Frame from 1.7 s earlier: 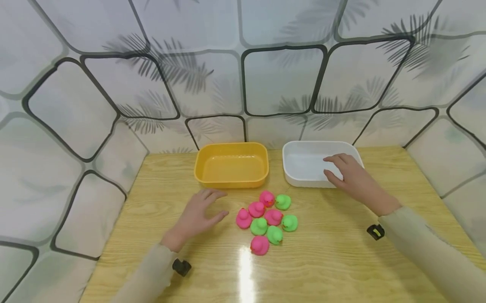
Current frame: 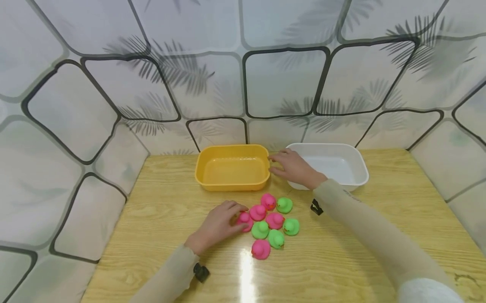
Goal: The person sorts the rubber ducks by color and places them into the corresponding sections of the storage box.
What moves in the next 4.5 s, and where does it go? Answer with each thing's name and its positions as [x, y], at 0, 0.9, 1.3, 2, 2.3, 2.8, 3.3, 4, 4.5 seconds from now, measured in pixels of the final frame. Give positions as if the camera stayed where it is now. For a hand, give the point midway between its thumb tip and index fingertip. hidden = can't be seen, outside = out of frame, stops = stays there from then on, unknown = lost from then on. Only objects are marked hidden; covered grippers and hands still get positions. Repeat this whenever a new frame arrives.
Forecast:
pink rubber duck: [245, 221] [237, 218] [232, 202] [226, 174] [220, 166] [214, 165] stops
left hand: [249, 218] [239, 214] [234, 200] [228, 173] [222, 164] [215, 163] [216, 164] [215, 166] [221, 180]

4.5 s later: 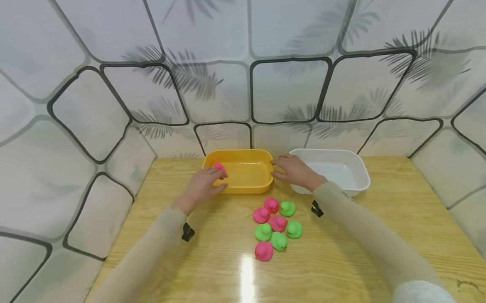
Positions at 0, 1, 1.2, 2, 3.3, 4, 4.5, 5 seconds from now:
pink rubber duck: [264, 251] [264, 251] [264, 251] [265, 249] [247, 218] [236, 194] [228, 179] [223, 172]
left hand: [226, 182] [258, 233] [264, 243] [267, 252] [247, 220] [236, 195] [228, 181] [223, 173]

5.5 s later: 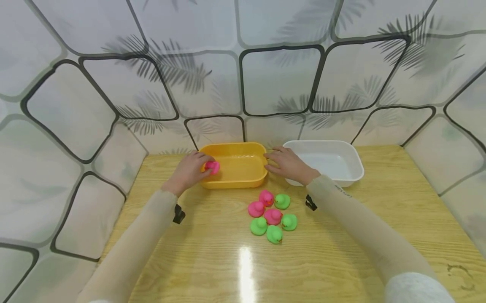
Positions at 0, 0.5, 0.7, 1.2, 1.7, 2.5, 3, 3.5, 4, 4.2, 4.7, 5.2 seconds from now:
pink rubber duck: [213, 167] [213, 169] [212, 170] [215, 178] stops
pink rubber duck: [256, 209] [256, 209] [256, 209] [256, 209] [256, 209] [256, 209] [256, 209] [258, 208] [258, 209] [256, 209] [246, 207] [238, 200]
left hand: [214, 167] [214, 168] [212, 168] [213, 172] [224, 187] [246, 200] [256, 205] [261, 207] [261, 207] [260, 207] [250, 206] [242, 199]

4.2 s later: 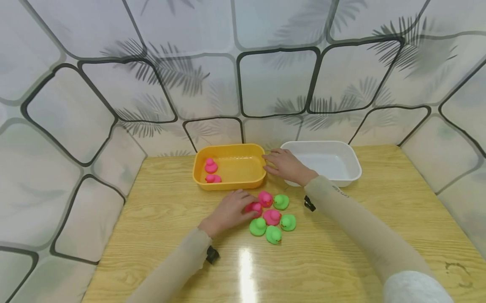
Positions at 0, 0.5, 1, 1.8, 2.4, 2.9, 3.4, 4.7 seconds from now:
pink rubber duck: [255, 210] [245, 208] [237, 201] [229, 175] [225, 164] [236, 170] stops
left hand: [259, 208] [249, 206] [241, 200] [232, 174] [229, 162] [231, 165] [243, 180] [277, 217]

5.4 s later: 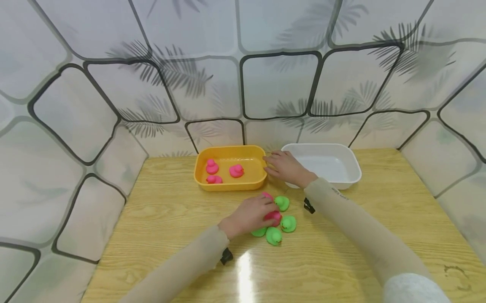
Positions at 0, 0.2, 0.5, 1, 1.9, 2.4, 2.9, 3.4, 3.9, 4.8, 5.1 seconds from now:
pink rubber duck: [273, 219] [272, 217] [270, 210] [256, 197] [231, 171] [230, 173] [242, 179] stops
pink rubber duck: [267, 197] [267, 197] [267, 197] [267, 197] [267, 197] [267, 197] [267, 197] [267, 197] [267, 197] [265, 203] [263, 206]
left hand: [278, 218] [277, 215] [275, 210] [261, 197] [235, 170] [233, 171] [238, 177] [255, 197] [268, 203] stops

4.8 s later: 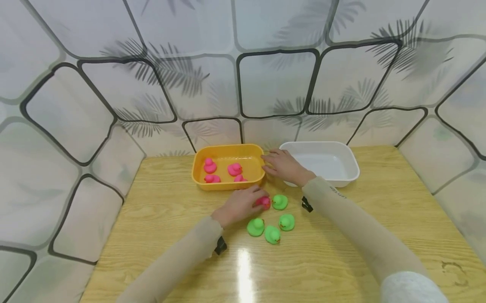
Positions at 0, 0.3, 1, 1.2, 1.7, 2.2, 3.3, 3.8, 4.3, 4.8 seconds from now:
pink rubber duck: [263, 203] [260, 205] [254, 206] [248, 196] [235, 179] [228, 167] [220, 157] [220, 158] [223, 165] hidden
left hand: [267, 202] [265, 204] [258, 206] [251, 198] [239, 179] [232, 169] [223, 159] [223, 158] [228, 165] [248, 171]

